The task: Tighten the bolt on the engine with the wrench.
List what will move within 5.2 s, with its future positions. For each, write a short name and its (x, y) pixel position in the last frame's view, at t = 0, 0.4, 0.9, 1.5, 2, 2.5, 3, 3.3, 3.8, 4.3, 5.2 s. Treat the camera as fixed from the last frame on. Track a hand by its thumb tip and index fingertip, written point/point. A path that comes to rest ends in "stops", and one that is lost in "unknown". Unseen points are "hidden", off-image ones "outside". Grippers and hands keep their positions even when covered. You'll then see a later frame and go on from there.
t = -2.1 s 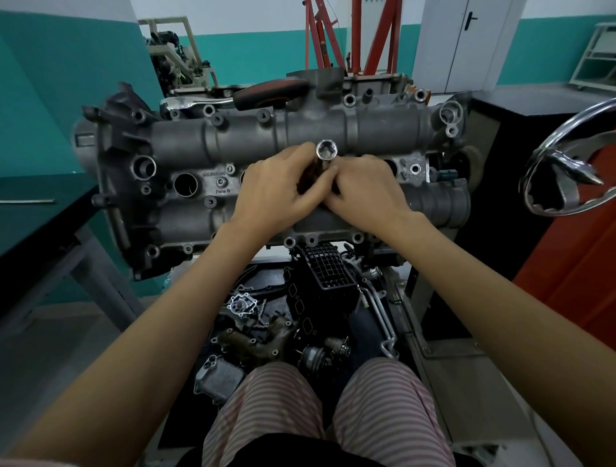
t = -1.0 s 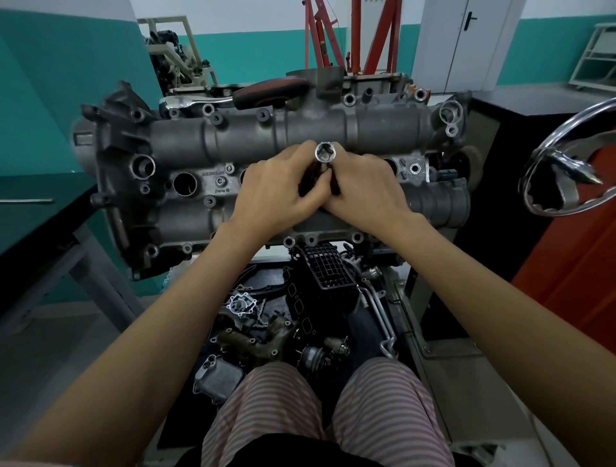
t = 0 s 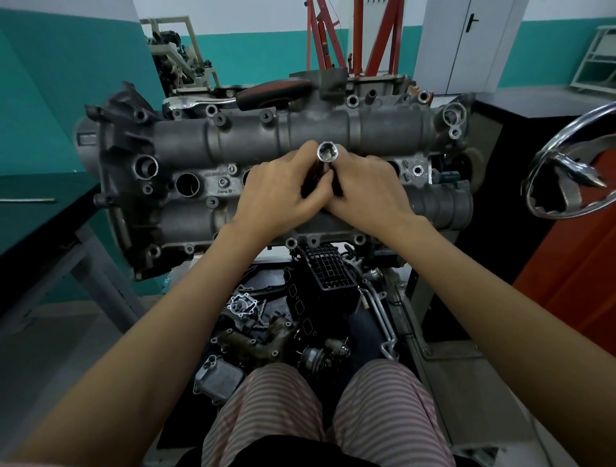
left hand: (329, 167)/(318, 162) (333, 166)/(313, 167) (334, 167)/(312, 168) (330, 168)/(313, 165) (332, 165)/(313, 166) (333, 165)/(312, 164) (332, 168)/(314, 164) (337, 163)/(315, 175) stops
right hand: (318, 176)/(329, 161) (317, 175)/(326, 166) (319, 176)/(331, 175) (317, 177)/(327, 164) (315, 177)/(327, 162) (317, 174)/(330, 160) (318, 177)/(328, 163) (315, 174)/(325, 174) (316, 172)/(327, 173) (319, 174)/(331, 178) (317, 173)/(329, 161)

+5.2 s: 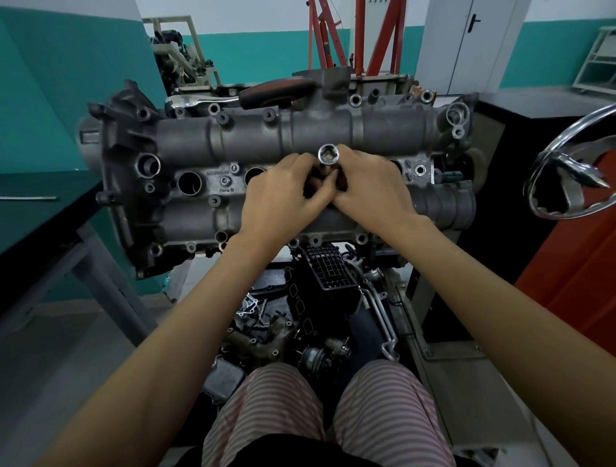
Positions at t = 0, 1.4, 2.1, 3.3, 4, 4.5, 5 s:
chrome spark plug socket with extension bar: (327, 165) (333, 160) (323, 159) (243, 145) (85, 136) (190, 192) (92, 159)
spark plug with white insulator: hidden hidden hidden hidden (330, 173) (184, 174) (8, 176)
left hand: (333, 167)/(318, 170) (347, 159)/(318, 167) (333, 145)/(304, 172) (200, 78)/(215, 134) outside/(2, 116) (158, 82)/(165, 107) (67, 146)/(84, 157)
right hand: (319, 172)/(331, 160) (323, 173)/(330, 167) (370, 173)/(359, 174) (321, 155)/(301, 148) (329, 164)/(329, 148) (137, 204)/(154, 204) (69, 164)/(68, 150)

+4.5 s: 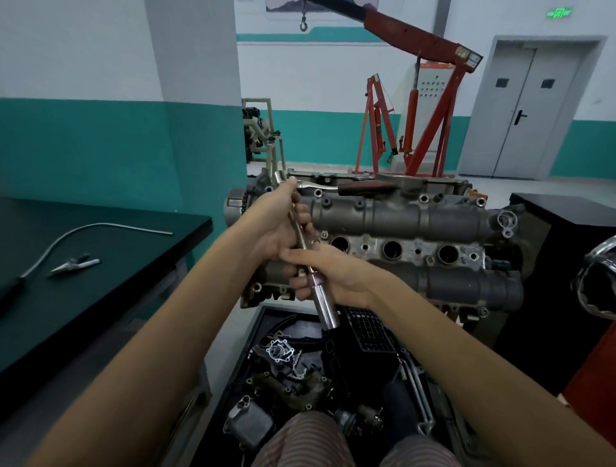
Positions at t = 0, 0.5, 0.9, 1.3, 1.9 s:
chrome spark plug socket with extension bar: (306, 252) (245, 221) (145, 230) (99, 274) (96, 266)
spark plug with white insulator: (295, 237) (187, 223) (99, 212) (63, 269) (63, 268)
left hand: (297, 179)/(301, 196) (233, 211)/(242, 220) (92, 191)/(105, 202) (70, 243)/(71, 251) (57, 239)/(62, 249)
right hand: (275, 256)/(287, 258) (231, 222)/(233, 214) (136, 218)/(129, 216) (89, 270)/(85, 264) (89, 265)/(83, 258)

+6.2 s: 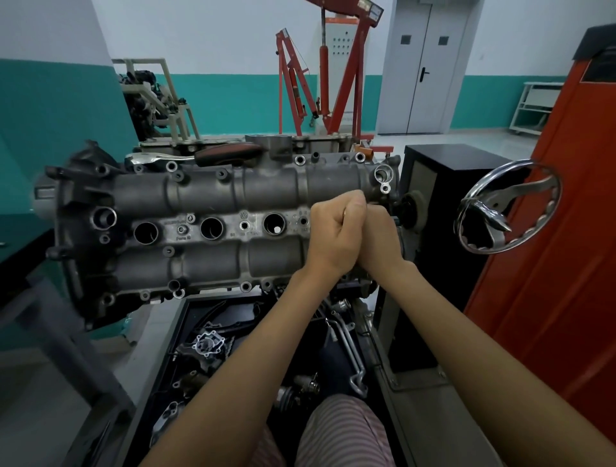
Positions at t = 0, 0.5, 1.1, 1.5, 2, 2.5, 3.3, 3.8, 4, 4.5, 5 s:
chrome spark plug socket with extension bar: hidden (351, 214) (352, 210) (344, 212) (366, 197) (448, 143) (371, 192) (357, 211) (352, 210) (345, 215) (348, 210)
left hand: (358, 190)/(357, 219) (346, 226)/(353, 190) (362, 211)/(336, 209) (329, 222)/(325, 199) (288, 202)/(291, 212) (287, 204)/(292, 217) (286, 204)/(290, 216) (295, 207)/(297, 215) (316, 203)/(323, 182) (350, 217)/(354, 198) (350, 214)/(337, 208)

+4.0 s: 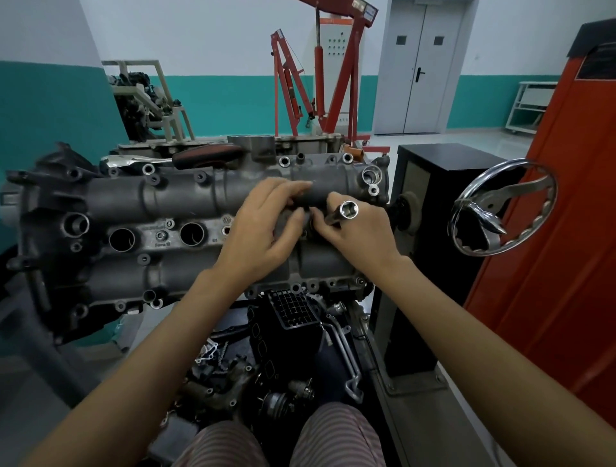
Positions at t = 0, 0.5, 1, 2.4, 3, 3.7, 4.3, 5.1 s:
left hand: (299, 207)/(307, 184) (335, 221)/(339, 201) (335, 219)/(321, 212) (339, 213)/(311, 228) (342, 216)/(311, 228) (337, 217)/(318, 226) (338, 218)/(325, 216) (344, 212)/(313, 227)
right hand: (310, 210)/(333, 217) (318, 219)/(327, 228) (315, 224)/(325, 214) (317, 226)/(333, 235) (316, 226)/(325, 227) (320, 227)/(321, 223) (321, 227)/(326, 216) (319, 226)/(323, 229)

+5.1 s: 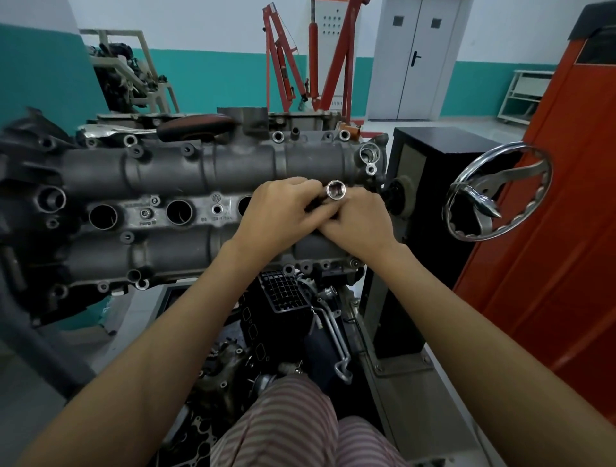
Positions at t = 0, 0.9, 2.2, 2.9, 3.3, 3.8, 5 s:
left hand: (340, 191)/(307, 207) (333, 195)/(311, 203) (339, 192)/(306, 207) (332, 195)/(314, 195) (337, 197)/(311, 202) (329, 193)/(308, 210) (330, 197)/(314, 200)
right hand: (314, 205)/(318, 209) (316, 209)/(326, 200) (312, 206)/(322, 209) (315, 206)/(328, 204) (317, 209)/(322, 211) (317, 206)/(329, 217) (316, 206)/(325, 201)

